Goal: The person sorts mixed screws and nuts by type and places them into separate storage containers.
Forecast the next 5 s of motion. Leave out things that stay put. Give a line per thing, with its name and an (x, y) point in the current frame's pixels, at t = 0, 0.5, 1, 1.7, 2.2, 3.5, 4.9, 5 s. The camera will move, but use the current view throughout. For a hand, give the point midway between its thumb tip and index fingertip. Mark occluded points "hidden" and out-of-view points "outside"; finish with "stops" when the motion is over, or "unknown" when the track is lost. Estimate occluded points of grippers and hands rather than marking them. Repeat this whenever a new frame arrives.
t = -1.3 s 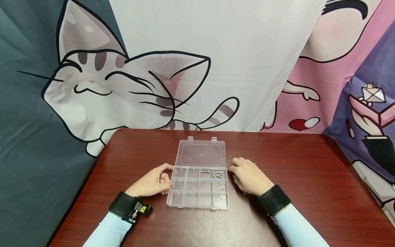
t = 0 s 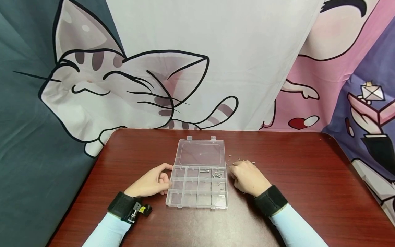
small silver screw: (231, 174) (226, 176) (221, 183) hidden hidden hidden hidden hidden
small silver screw: hidden hidden hidden hidden hidden (230, 176) (225, 181) (225, 181)
right hand: (232, 177) (225, 179) (221, 184) (209, 182) (218, 172) (229, 179) (222, 181) (222, 181)

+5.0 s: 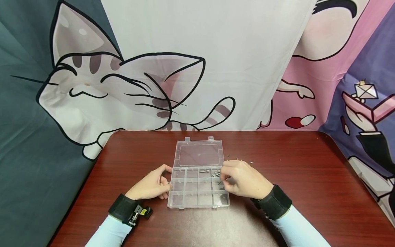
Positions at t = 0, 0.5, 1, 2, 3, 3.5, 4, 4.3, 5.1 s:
small silver screw: hidden hidden hidden (243, 176) (240, 177) (239, 176) (227, 176) (219, 181) hidden
right hand: (220, 181) (213, 179) (235, 160) (240, 178) (241, 180) (239, 180) (226, 177) (217, 182) (211, 171)

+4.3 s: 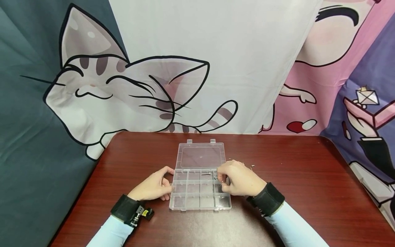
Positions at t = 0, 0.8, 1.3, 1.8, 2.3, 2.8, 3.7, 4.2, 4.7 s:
small silver screw: (237, 167) (237, 167) (237, 167) (237, 167) (236, 166) (235, 167) (220, 181) hidden hidden
right hand: (220, 183) (213, 173) (227, 164) (229, 167) (232, 167) (235, 169) (219, 182) (210, 186) (215, 180)

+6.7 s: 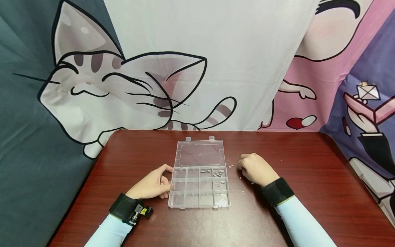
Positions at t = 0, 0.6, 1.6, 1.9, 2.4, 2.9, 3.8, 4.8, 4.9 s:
small silver screw: (241, 168) (240, 171) (238, 175) (234, 174) (211, 180) hidden hidden hidden hidden
right hand: (238, 169) (237, 173) (239, 177) (233, 176) (210, 180) (200, 183) (219, 156) (226, 159) (227, 159)

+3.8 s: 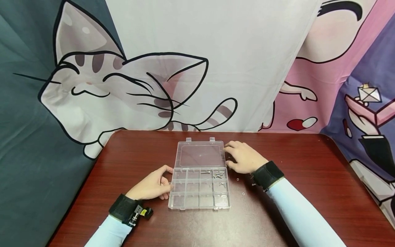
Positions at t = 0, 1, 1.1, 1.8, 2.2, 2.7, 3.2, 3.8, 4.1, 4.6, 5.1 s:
small silver screw: (229, 157) (228, 158) (228, 158) (211, 178) (206, 187) (207, 186) hidden hidden hidden hidden hidden
small silver screw: (238, 160) (238, 160) (238, 160) (238, 160) (238, 160) (238, 160) (238, 160) (238, 160) (238, 162) (238, 164) (221, 171)
right hand: (220, 157) (227, 160) (227, 161) (209, 179) (205, 187) (206, 186) (198, 184) (232, 159) (234, 164) (236, 167) (219, 171)

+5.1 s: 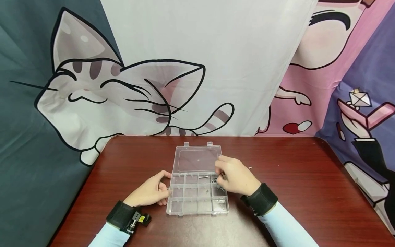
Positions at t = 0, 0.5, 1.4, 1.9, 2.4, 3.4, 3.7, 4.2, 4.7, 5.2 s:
small silver screw: (218, 175) (206, 190) hidden hidden hidden hidden hidden hidden hidden hidden
small silver screw: (230, 170) (230, 170) (230, 170) (230, 170) (230, 170) (232, 171) (224, 173) (208, 188) hidden hidden
right hand: (217, 175) (203, 189) (191, 190) (211, 169) (226, 171) (231, 174) (223, 174) (206, 188) (190, 194) (201, 176)

